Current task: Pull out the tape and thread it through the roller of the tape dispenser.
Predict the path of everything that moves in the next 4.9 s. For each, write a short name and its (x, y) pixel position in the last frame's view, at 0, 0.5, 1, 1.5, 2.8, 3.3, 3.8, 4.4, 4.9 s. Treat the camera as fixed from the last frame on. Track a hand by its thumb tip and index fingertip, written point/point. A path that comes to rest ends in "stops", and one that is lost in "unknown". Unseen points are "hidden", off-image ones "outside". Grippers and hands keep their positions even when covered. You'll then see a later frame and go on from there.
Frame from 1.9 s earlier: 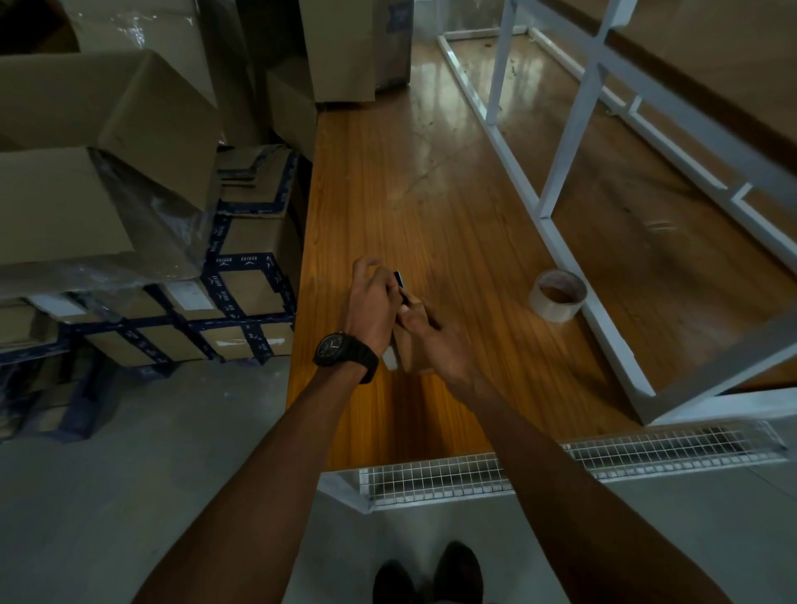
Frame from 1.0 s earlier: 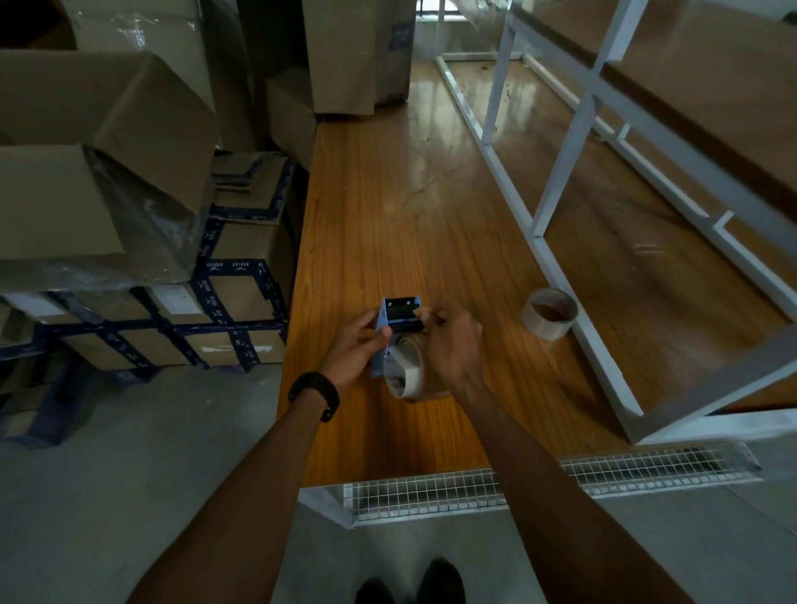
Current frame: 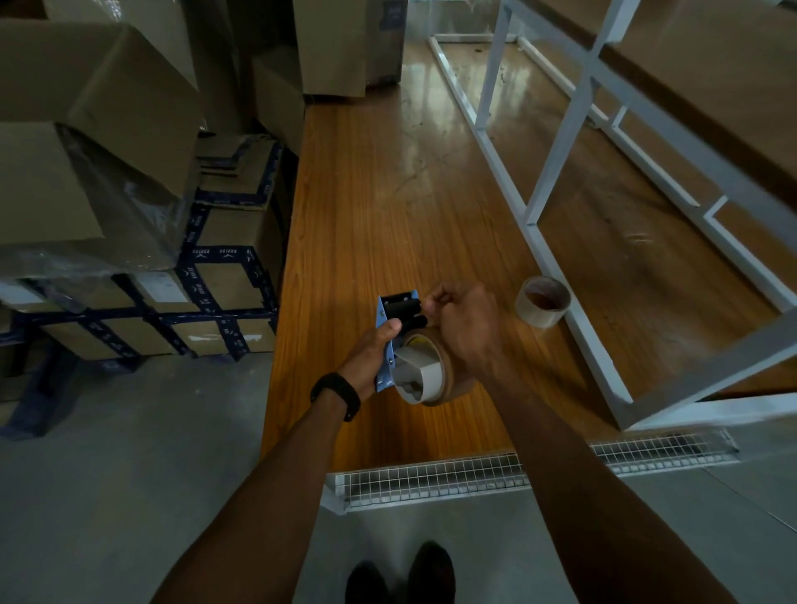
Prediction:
blue tape dispenser with brown tape roll: (413, 351) (418, 348) (413, 356) (422, 354) (421, 356) (418, 350) (415, 350) (415, 343) (402, 318)
left hand: (400, 318)/(418, 321) (403, 313)/(420, 323) (405, 318)/(423, 328) (411, 313)/(424, 317) (422, 315)/(439, 319) (428, 316)/(436, 317) (414, 316)/(429, 321) (420, 303)/(432, 299) (398, 272)/(422, 274)
right hand: (435, 303)/(424, 306) (454, 310)/(446, 308) (433, 316)/(426, 318) (448, 306)/(437, 311) (466, 318)/(450, 313) (451, 300)/(451, 293) (442, 313)/(432, 317) (448, 309)/(440, 308) (437, 274)/(429, 278)

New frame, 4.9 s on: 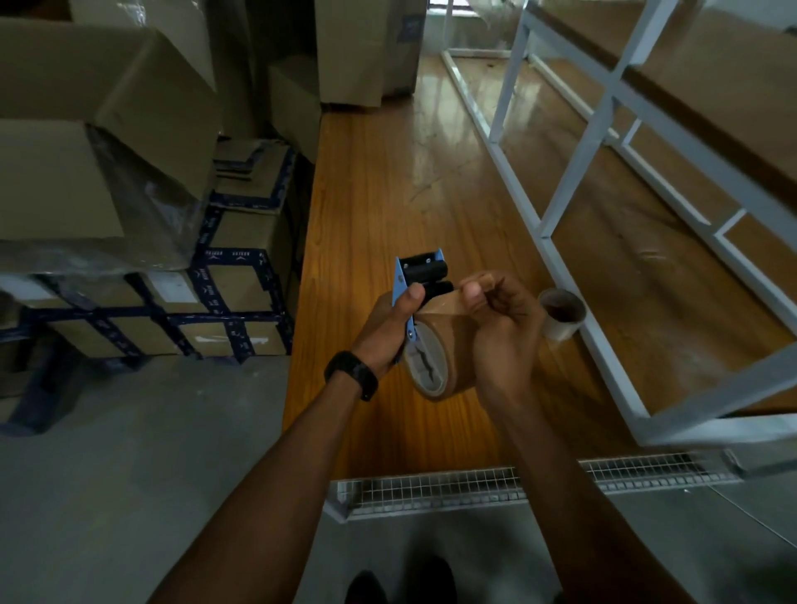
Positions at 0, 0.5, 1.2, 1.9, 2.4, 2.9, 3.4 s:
blue tape dispenser with brown tape roll: (431, 326) (436, 333) (449, 342) (443, 353) (431, 350) (422, 354) (417, 354)
left hand: (432, 281)/(449, 284) (453, 342)/(438, 292) (460, 360)/(454, 295) (460, 342)/(452, 310) (452, 346)/(452, 319) (449, 350)/(442, 314) (429, 358)/(429, 313)
right hand: (467, 285)/(459, 289) (469, 290)/(461, 301) (474, 289)/(465, 293) (467, 301)/(457, 298) (458, 302)/(457, 302) (431, 306)/(437, 300) (432, 300)/(434, 305)

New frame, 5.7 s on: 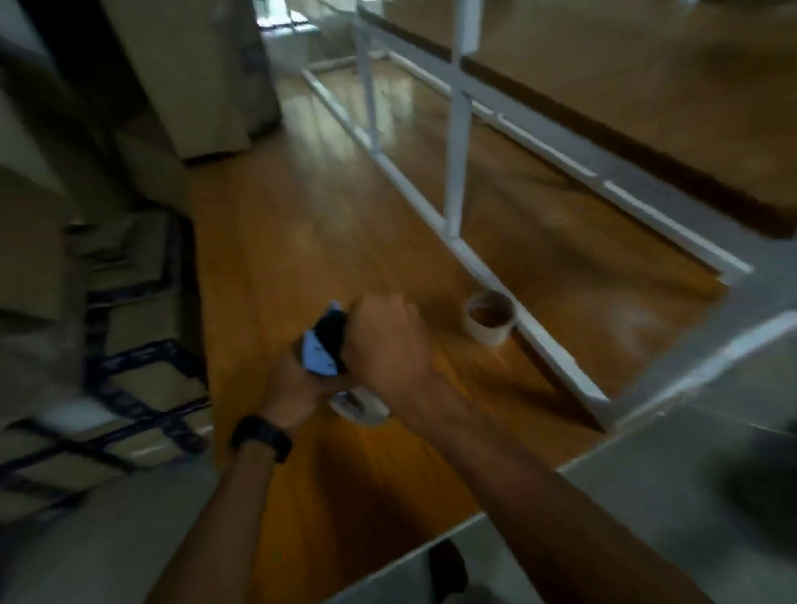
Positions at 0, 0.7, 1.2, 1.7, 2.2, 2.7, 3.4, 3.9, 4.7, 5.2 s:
blue tape dispenser with brown tape roll: (341, 364) (322, 326) (294, 317) (296, 308) (298, 315) (295, 316) (299, 329) (309, 335) (308, 318) (288, 324)
left hand: (345, 374)/(321, 338) (329, 297)/(331, 288) (280, 296)/(303, 290) (289, 280)/(306, 275) (289, 297)/(305, 288) (293, 296)/(297, 280) (304, 313)/(309, 291) (324, 319)/(322, 299) (324, 305)/(317, 287) (306, 312)/(301, 284)
right hand: (362, 350)/(371, 365) (321, 280)/(323, 293) (313, 259)/(317, 247) (304, 271)/(295, 274) (303, 277)/(295, 281) (305, 273)/(297, 266) (308, 282)/(305, 284) (306, 291)/(307, 294) (301, 279)/(311, 281) (306, 300)/(296, 292)

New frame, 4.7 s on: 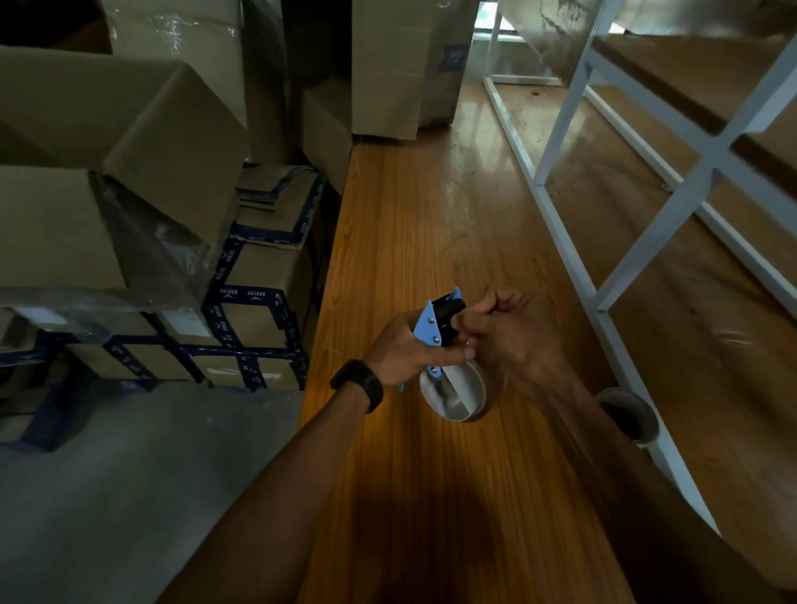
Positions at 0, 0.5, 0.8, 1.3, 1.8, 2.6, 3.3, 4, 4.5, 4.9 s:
blue tape dispenser with brown tape roll: (448, 356) (432, 359) (429, 344) (425, 344) (450, 321) (459, 329) (455, 333) stops
left hand: (470, 351)/(464, 324) (457, 357)/(454, 318) (444, 333)/(451, 314) (439, 328)/(448, 302) (439, 283)/(434, 276) (441, 280)/(448, 268) (459, 271)/(456, 268) (464, 266)/(465, 269) (431, 264)/(433, 272) (423, 263)/(426, 272)
right hand: (460, 317)/(468, 322) (461, 344)/(459, 334) (454, 332)/(453, 320) (449, 330)/(455, 327) (435, 355)/(461, 320) (466, 303)/(452, 302) (474, 308)/(468, 320) (478, 303)/(461, 308) (459, 296)/(450, 305) (455, 303)/(441, 318)

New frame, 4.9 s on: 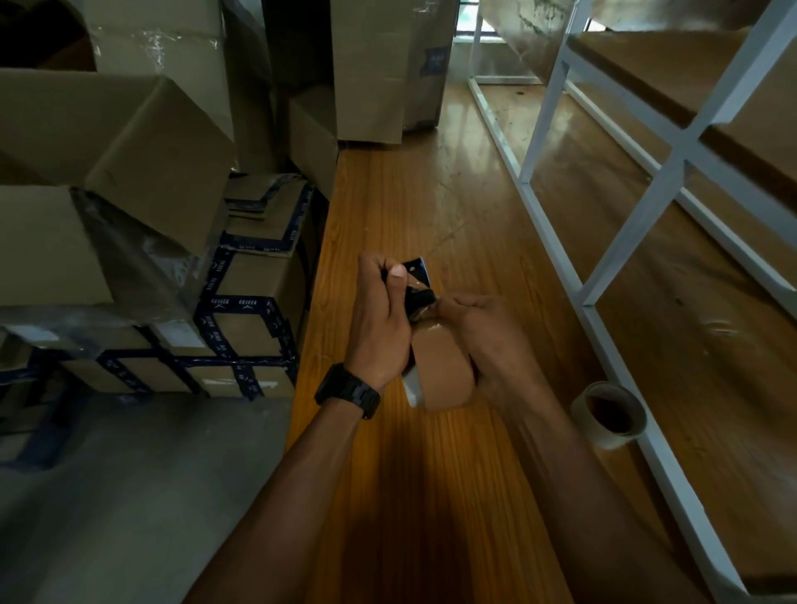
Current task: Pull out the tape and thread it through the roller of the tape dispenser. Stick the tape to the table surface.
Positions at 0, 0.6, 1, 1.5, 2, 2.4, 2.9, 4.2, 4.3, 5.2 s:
blue tape dispenser with brown tape roll: (428, 336) (422, 332) (419, 331) (424, 326) (425, 390) (440, 399) (444, 388) (447, 593) (462, 601) outside
left hand: (400, 265)/(403, 274) (398, 264)/(405, 276) (393, 261)/(400, 272) (392, 264)/(400, 273) (408, 337)/(409, 342) (416, 328)/(415, 335) (423, 327)/(419, 334) (427, 476)/(440, 486) (437, 498)/(447, 502) (415, 536)/(422, 548)
right hand: (433, 303)/(420, 319) (431, 304)/(425, 309) (430, 306)/(417, 333) (408, 350)/(431, 303) (409, 414)/(435, 367) (451, 392)/(480, 363) (426, 416)/(446, 407) outside/(453, 588) outside/(486, 585) outside

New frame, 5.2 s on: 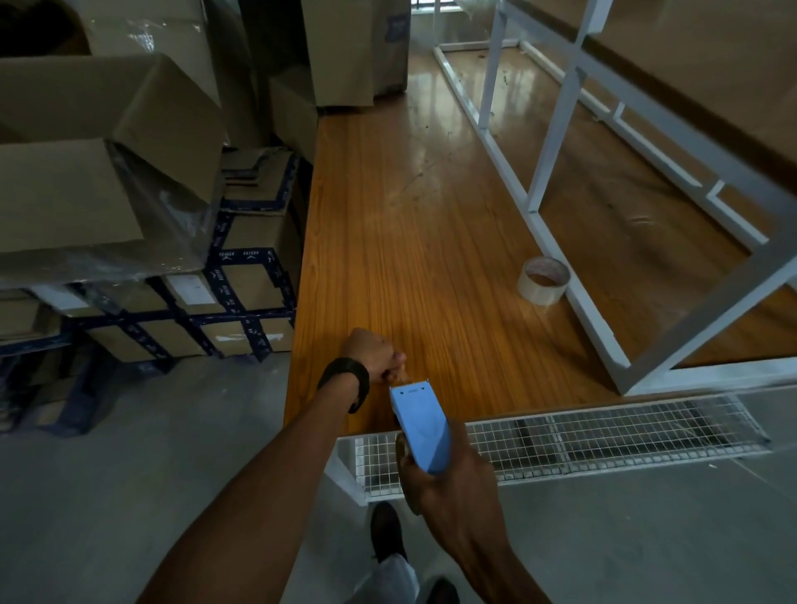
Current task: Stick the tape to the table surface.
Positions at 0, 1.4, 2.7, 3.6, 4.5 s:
blue tape dispenser with brown tape roll: (421, 430) (392, 448) (396, 482) (399, 523) (434, 443)
left hand: (396, 357)/(401, 364) (424, 352)/(412, 320) (419, 350)/(411, 323) (436, 369)/(422, 335) (437, 376)/(423, 335)
right hand: (399, 455)/(431, 425) (368, 465)/(417, 421) (371, 511)/(413, 445) (378, 495)/(402, 495) (417, 430)/(455, 402)

